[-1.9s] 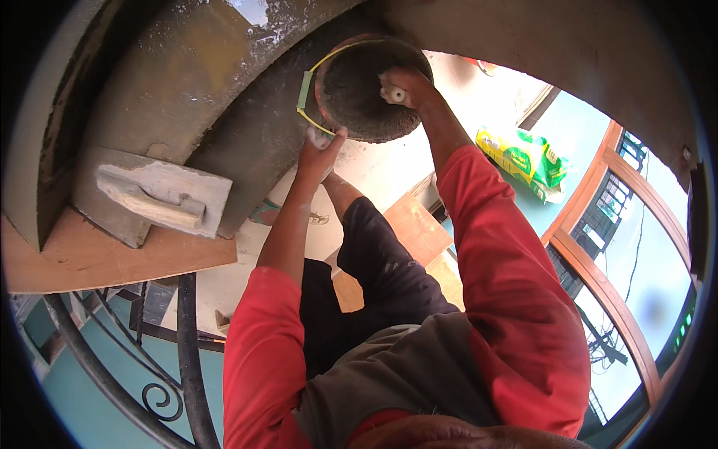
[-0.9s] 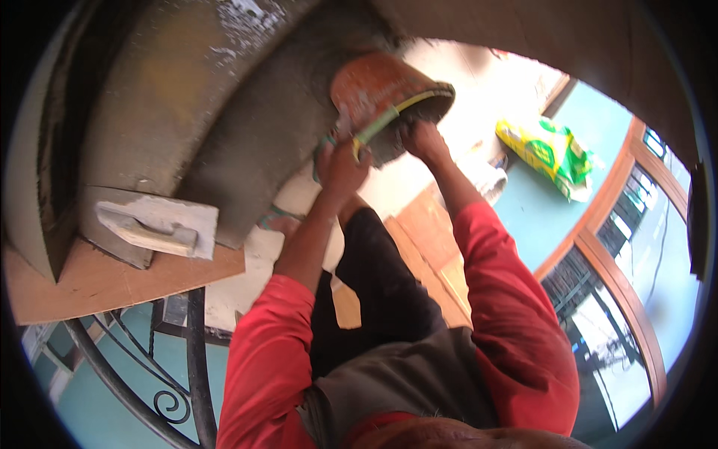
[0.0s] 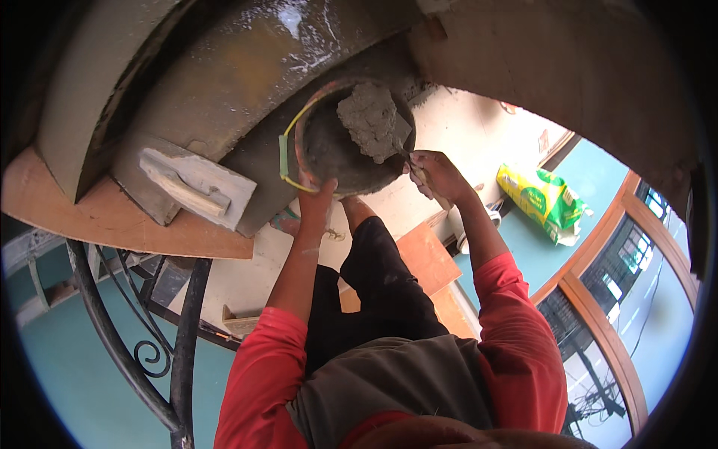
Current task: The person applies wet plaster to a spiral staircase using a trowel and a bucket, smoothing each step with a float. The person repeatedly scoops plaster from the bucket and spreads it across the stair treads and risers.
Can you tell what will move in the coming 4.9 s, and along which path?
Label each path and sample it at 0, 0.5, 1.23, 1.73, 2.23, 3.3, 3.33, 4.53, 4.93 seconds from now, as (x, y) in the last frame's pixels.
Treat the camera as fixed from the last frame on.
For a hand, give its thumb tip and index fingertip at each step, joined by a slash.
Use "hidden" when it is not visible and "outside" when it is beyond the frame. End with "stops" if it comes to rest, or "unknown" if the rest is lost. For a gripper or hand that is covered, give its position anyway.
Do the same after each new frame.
orange bucket with yellow handle: (353, 137) (327, 174) (329, 143) (305, 149) (277, 161) (130, 227) (131, 227) (180, 204) (180, 205)
metal trowel with wooden handle: (397, 148) (377, 39) (315, 139) (340, 159) (330, 167) (297, 81) (293, 78) (230, 251) (188, 276)
left hand: (335, 179)/(311, 153) (314, 221)/(286, 194) (291, 208)/(262, 171) (270, 213)/(249, 197) (258, 243)/(225, 192) (162, 287)/(123, 287) (162, 290)/(125, 289) (185, 279)/(147, 255) (201, 282)/(162, 258)
right hand: (413, 153)/(407, 170) (373, 50)/(389, 43) (319, 184)/(321, 163) (361, 178)/(355, 152) (329, 173)/(337, 164) (296, 91)/(308, 86) (294, 92)/(308, 83) (220, 237)/(230, 254) (189, 267)/(188, 286)

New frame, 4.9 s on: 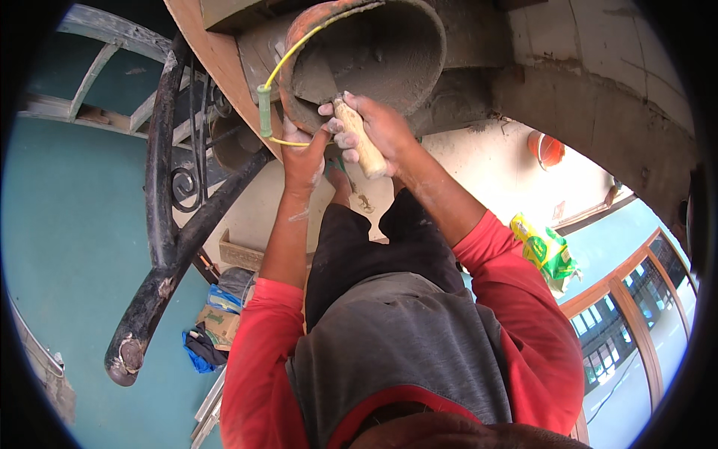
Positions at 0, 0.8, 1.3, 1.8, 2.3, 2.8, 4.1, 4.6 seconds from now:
orange bucket with yellow handle: (363, 65) (281, 71) (337, 62) (344, 37) (385, 27) (344, 7) (361, 48) (398, 37)
metal trowel with wooden handle: (339, 106) (432, 44) (349, 68) (403, 50) (408, 48) (387, 21) (400, 65) (395, 85)
left hand: (329, 124)/(304, 93) (266, 129)/(237, 107) (298, 122)/(273, 90) (291, 102)/(270, 64) (317, 92)/(299, 45) (305, 78)/(280, 35) (320, 111)/(291, 76) (341, 120)/(347, 65)
right hand: (348, 99)/(328, 114) (424, 60)/(437, 45) (331, 61)/(338, 68) (399, 49)/(392, 49) (371, 37)/(374, 38) (396, 62)/(394, 17) (412, 85)/(417, 59) (394, 85)/(390, 84)

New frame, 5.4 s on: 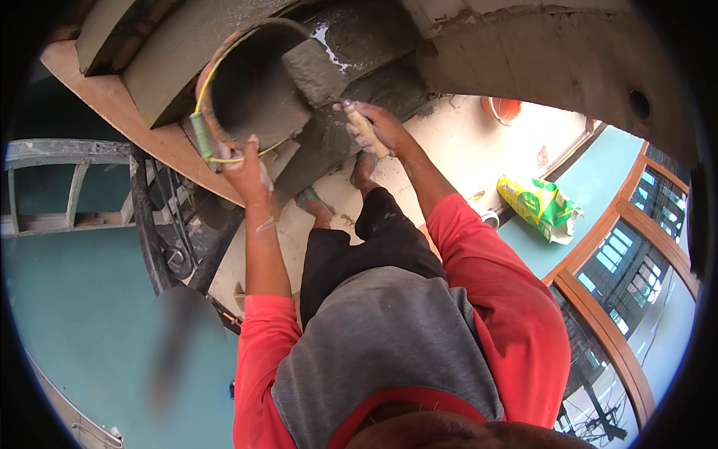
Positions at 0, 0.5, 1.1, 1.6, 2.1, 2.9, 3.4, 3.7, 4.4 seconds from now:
orange bucket with yellow handle: (258, 88) (239, 104) (252, 94) (277, 113) (229, 130) (267, 249) (243, 310) (198, 283) (214, 209)
metal trowel with wooden handle: (339, 101) (376, 44) (342, 78) (294, 145) (292, 122) (325, 205) (258, 269) hidden hidden
rectangular plastering float: (283, 155) (283, 155) (283, 155) (283, 155) (283, 155) (283, 155) (283, 155) (283, 155) (250, 138)
left hand: (255, 140)/(230, 129) (230, 162)/(206, 149) (241, 144)/(219, 130) (258, 164)/(244, 152) (241, 178)/(218, 166) (291, 270)/(275, 257) (274, 323)/(268, 321) (239, 292)/(236, 290) (245, 248)/(247, 244)
right hand: (358, 104)/(335, 108) (371, 54)/(380, 47) (369, 90)/(362, 75) (296, 135)/(292, 147) (309, 135)/(295, 132) (350, 218)/(337, 204) (303, 244)/(295, 232) (338, 220)/(339, 203) (251, 146)/(260, 134)

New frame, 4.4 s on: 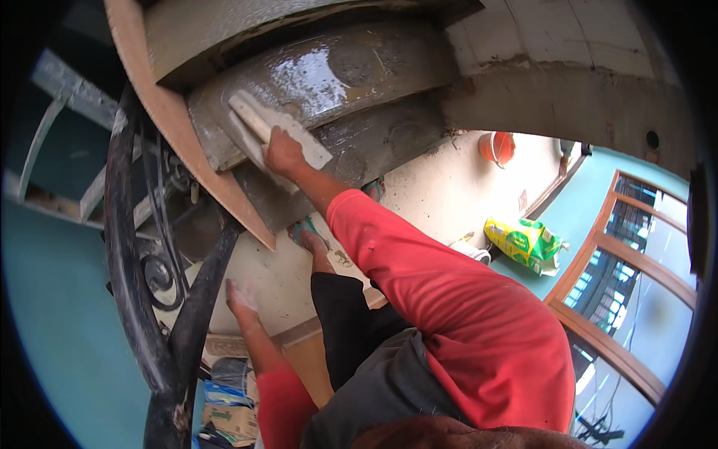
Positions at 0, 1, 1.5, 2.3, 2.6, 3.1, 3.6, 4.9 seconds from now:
rectangular plastering float: (273, 135) (424, 83) (430, 84) (398, 85) (385, 89) (372, 98) (340, 108) (327, 112)
left hand: (230, 280)/(230, 276) (91, 218)/(78, 244) (112, 208)/(103, 243) (116, 206)/(104, 242) (115, 209)/(101, 242) (117, 206)/(100, 242) (121, 199)/(101, 236) (121, 203)/(97, 236)
right hand: (263, 149)/(276, 137) (411, 82)/(426, 71) (418, 81)/(435, 70) (379, 90)/(398, 72) (367, 102)/(384, 79) (357, 115)/(373, 88) (325, 129)/(346, 101) (317, 131)/(328, 98)

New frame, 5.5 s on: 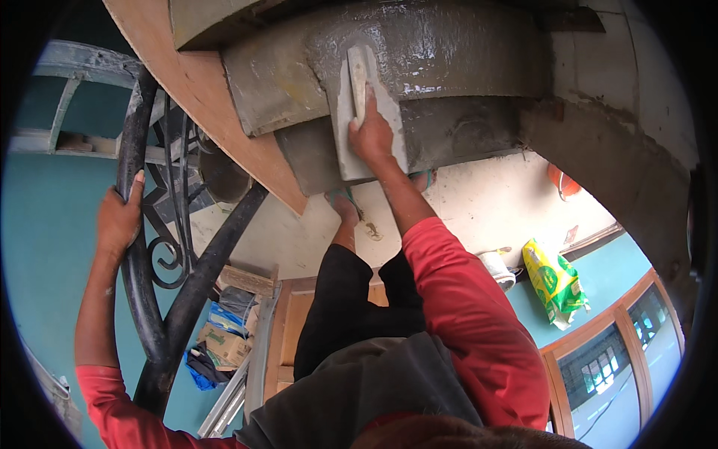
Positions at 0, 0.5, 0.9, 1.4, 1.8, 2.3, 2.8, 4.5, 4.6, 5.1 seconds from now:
rectangular plastering float: (366, 109) (351, 91) (354, 93) (336, 96) (335, 99) (325, 110) (386, 115) (324, 108) (306, 104) (281, 111)
right hand: (358, 122)/(376, 86) (343, 99)/(377, 70) (347, 108)/(372, 74) (327, 113)/(344, 75) (328, 113)/(340, 73) (313, 128)/(315, 87) (380, 142)/(400, 108) (313, 126)/(339, 91) (293, 117)/(320, 82) (269, 132)/(280, 91)

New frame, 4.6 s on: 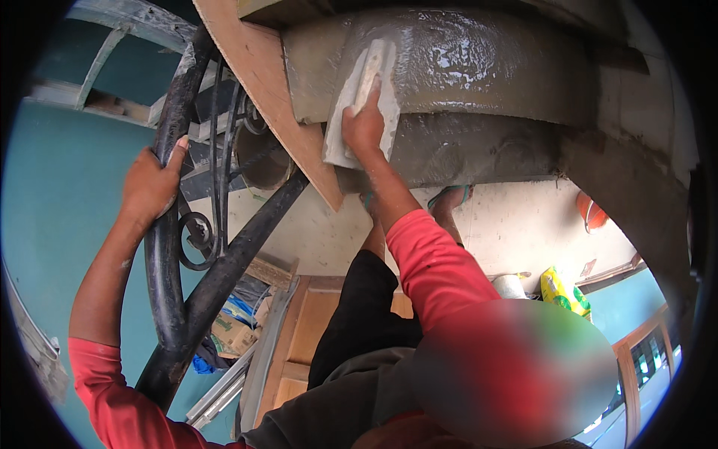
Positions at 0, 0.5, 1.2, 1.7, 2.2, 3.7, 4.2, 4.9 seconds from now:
rectangular plastering float: (365, 99) (337, 102) (336, 117) (344, 142) (353, 105) (538, 110) (536, 126) (556, 133)
left hand: (186, 138)/(157, 161) (188, 139)/(158, 164) (188, 141)/(159, 169) (184, 143)/(154, 163) (183, 141)/(157, 166) (170, 142)/(150, 162) stops
right hand: (350, 110)/(382, 79) (322, 121)/(338, 82) (319, 133)/(338, 96) (331, 169)/(344, 130) (328, 110)/(345, 83) (537, 103)/(552, 91) (544, 127)/(560, 117) (559, 131)/(574, 124)

